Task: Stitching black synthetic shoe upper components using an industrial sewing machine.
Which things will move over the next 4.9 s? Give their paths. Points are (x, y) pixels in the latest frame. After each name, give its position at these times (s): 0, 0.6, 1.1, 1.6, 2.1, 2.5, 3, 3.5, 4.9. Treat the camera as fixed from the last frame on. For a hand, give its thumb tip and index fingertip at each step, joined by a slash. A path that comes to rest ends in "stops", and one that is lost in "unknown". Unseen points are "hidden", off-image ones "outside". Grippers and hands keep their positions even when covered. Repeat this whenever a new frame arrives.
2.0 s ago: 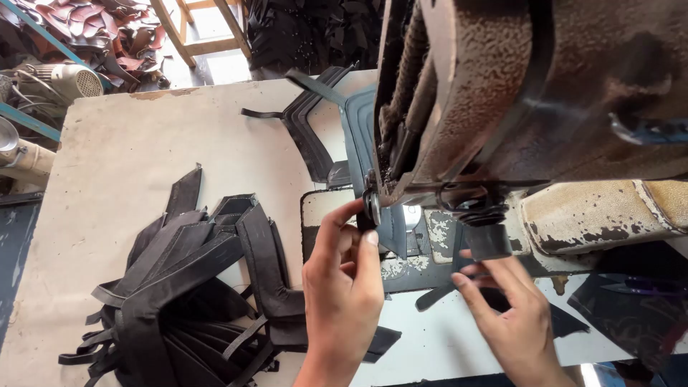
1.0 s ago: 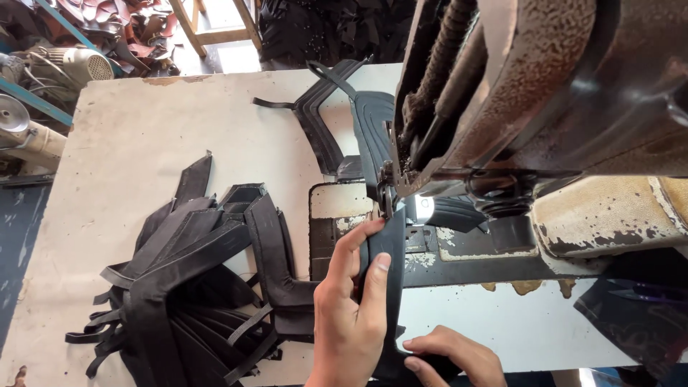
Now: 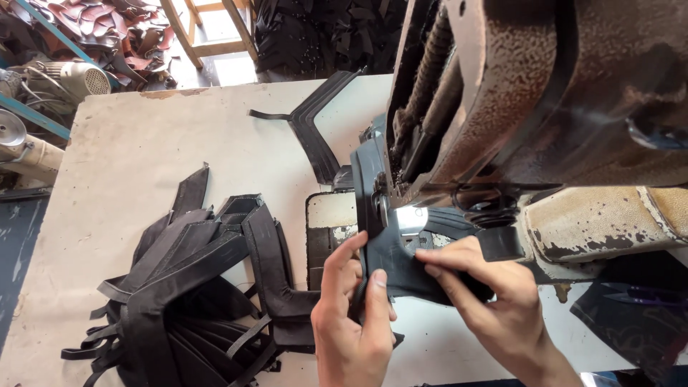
black V-shaped shoe upper with loop: (392, 260) (396, 233) (376, 220) (372, 200) (384, 191) (361, 259) (382, 283) (378, 239) (357, 213)
left hand: (379, 280)/(360, 235) (369, 220)/(357, 180) (366, 293)/(360, 253) (375, 233)/(367, 207) (392, 157)/(397, 167) (349, 259)/(351, 220) (379, 329)/(345, 261) (369, 300)/(349, 239) (362, 238)/(366, 224)
right hand: (434, 274)/(423, 253) (416, 270)/(410, 237) (409, 250)/(402, 232) (409, 248)/(406, 236) (449, 258)/(430, 251) (452, 269)/(435, 258) (402, 250)/(395, 233) (402, 252)/(395, 236) (436, 254)/(415, 216)

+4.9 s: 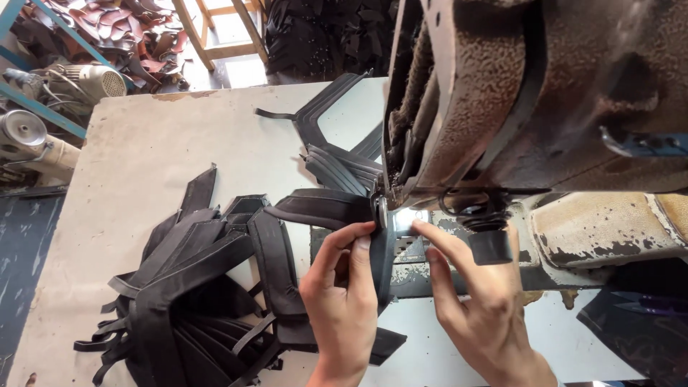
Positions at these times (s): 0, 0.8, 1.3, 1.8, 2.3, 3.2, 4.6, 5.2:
black V-shaped shoe upper with loop: (360, 215) (370, 225) (369, 211) (354, 190) (386, 219) (401, 319) (402, 240) (398, 252)
left hand: (364, 240)/(369, 226) (369, 331)/(348, 282) (365, 269)/(353, 218) (383, 230)/(375, 205) (374, 187)/(376, 161) (383, 267)/(373, 222) (381, 256)/(375, 226) (371, 246)/(359, 201)
right hand: (437, 256)/(417, 218) (399, 256)/(393, 239) (401, 254)/(397, 238) (437, 239)/(435, 227) (437, 204)/(420, 181) (416, 357)/(418, 329) (433, 250)/(424, 225) (405, 289)/(416, 236)

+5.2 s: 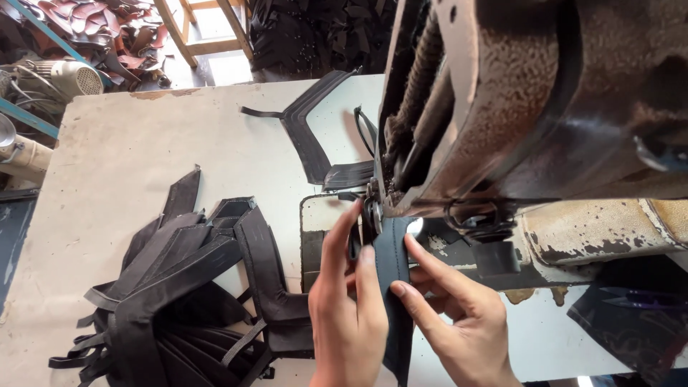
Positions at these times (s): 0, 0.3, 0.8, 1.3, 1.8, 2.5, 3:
black V-shaped shoe upper with loop: (393, 253) (390, 255) (381, 203) (369, 172) stops
stack of black shoe uppers: (167, 310) (167, 310) (167, 310) (167, 310) (205, 343) (302, 368) (325, 384)
black L-shaped shoe upper: (272, 299) (272, 299) (272, 299) (272, 299) (277, 341) outside (338, 367)
left hand: (368, 251)/(354, 203) (366, 302)/(365, 254) (367, 261)/(369, 229) (355, 236)/(351, 205) (194, 307)/(155, 269) (298, 309)/(232, 289) (306, 385)/(274, 345)
right hand: (402, 293)/(414, 237) (404, 297)/(413, 242) (401, 283)/(408, 230) (418, 281)/(424, 248) (306, 383)/(295, 319) outside/(533, 379) outside/(360, 337)

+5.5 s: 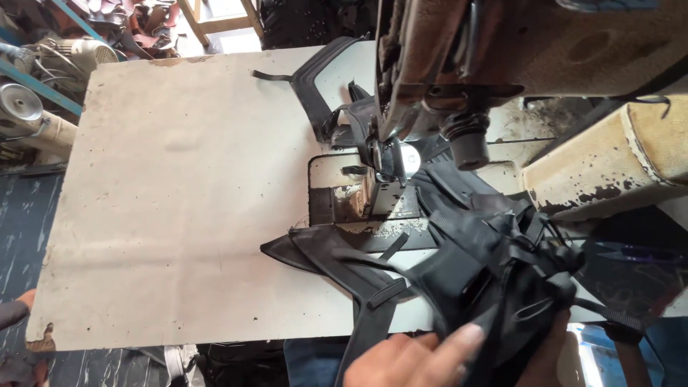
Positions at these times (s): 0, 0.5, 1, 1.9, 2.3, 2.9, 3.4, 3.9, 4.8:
black V-shaped shoe upper with loop: (344, 131) (344, 131) (344, 131) (344, 131) (344, 131) (344, 131) (350, 82) (321, 79) (321, 79)
black V-shaped shoe upper with loop: (365, 116) (365, 116) (365, 116) (365, 116) (365, 116) (365, 116) (370, 79) (360, 105) (360, 105)
black V-shaped shoe upper with loop: (304, 81) (304, 81) (304, 81) (304, 81) (304, 81) (304, 81) (289, 72) (275, 66) (275, 66)
stack of black shoe uppers: hidden (516, 282) (547, 282) (482, 243) (493, 236) (497, 229) stops
black V-shaped shoe upper with loop: (365, 288) (365, 288) (365, 288) (463, 248) (504, 232) (499, 240) (501, 237) (502, 234) (411, 292)

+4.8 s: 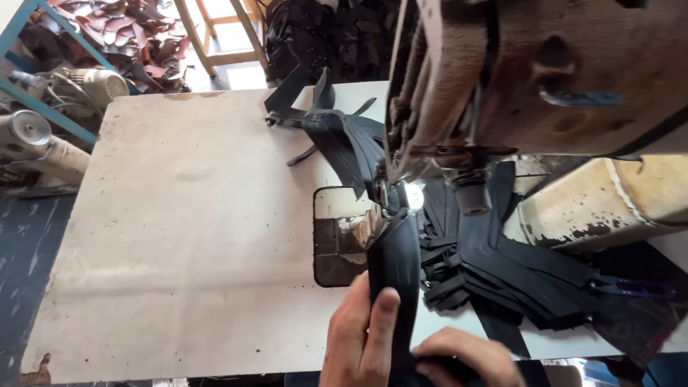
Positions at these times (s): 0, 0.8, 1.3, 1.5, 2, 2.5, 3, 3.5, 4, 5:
black V-shaped shoe upper with loop: (398, 312) (374, 300) (374, 298) (375, 300) (378, 282) (377, 264) (375, 203) (372, 217) (367, 200) (339, 192)
left hand: (395, 296)/(391, 267) (362, 236)/(358, 205) (363, 237)/(355, 197) (364, 237)/(356, 197) (362, 260)/(348, 217) (364, 279)/(352, 243) (361, 220)/(354, 187) (364, 240)/(348, 197) (357, 248)/(352, 210) (351, 179)/(352, 175)
right hand: (426, 369)/(424, 350) (397, 336)/(394, 319) (397, 305)/(391, 287) (398, 314)/(394, 299) (410, 299)/(403, 278) (411, 275)/(404, 256) (413, 221)/(403, 200) (394, 233)/(394, 208) (394, 219)/(389, 209) (429, 249)/(421, 238)

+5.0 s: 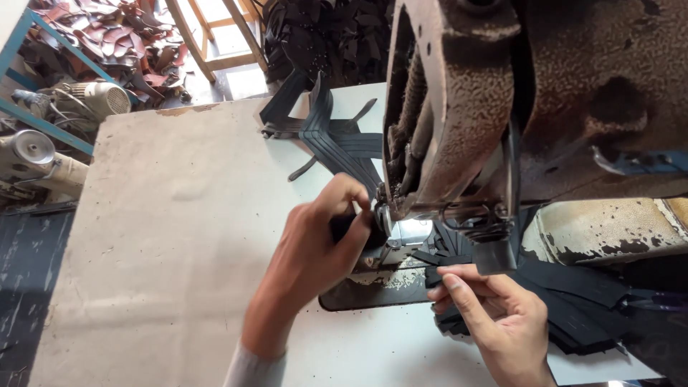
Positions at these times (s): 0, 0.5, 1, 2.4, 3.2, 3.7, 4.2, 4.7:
black V-shaped shoe upper with loop: (349, 228) (381, 260) (385, 298) (367, 222) (373, 236) (374, 220) (347, 206) (375, 246)
left hand: (362, 212)/(363, 207) (369, 237)/(369, 213) (375, 335)/(352, 287) (369, 225)/(362, 191) (373, 327)/(350, 274) (363, 276)/(351, 231) (372, 231)/(372, 211) (369, 218)/(378, 202)
right hand: (452, 283)/(442, 269) (441, 283)/(430, 269) (402, 259)/(395, 238) (427, 262)/(407, 231) (401, 259)/(394, 242) (403, 258)/(396, 243) (431, 230)/(425, 227) (372, 166)/(354, 167)

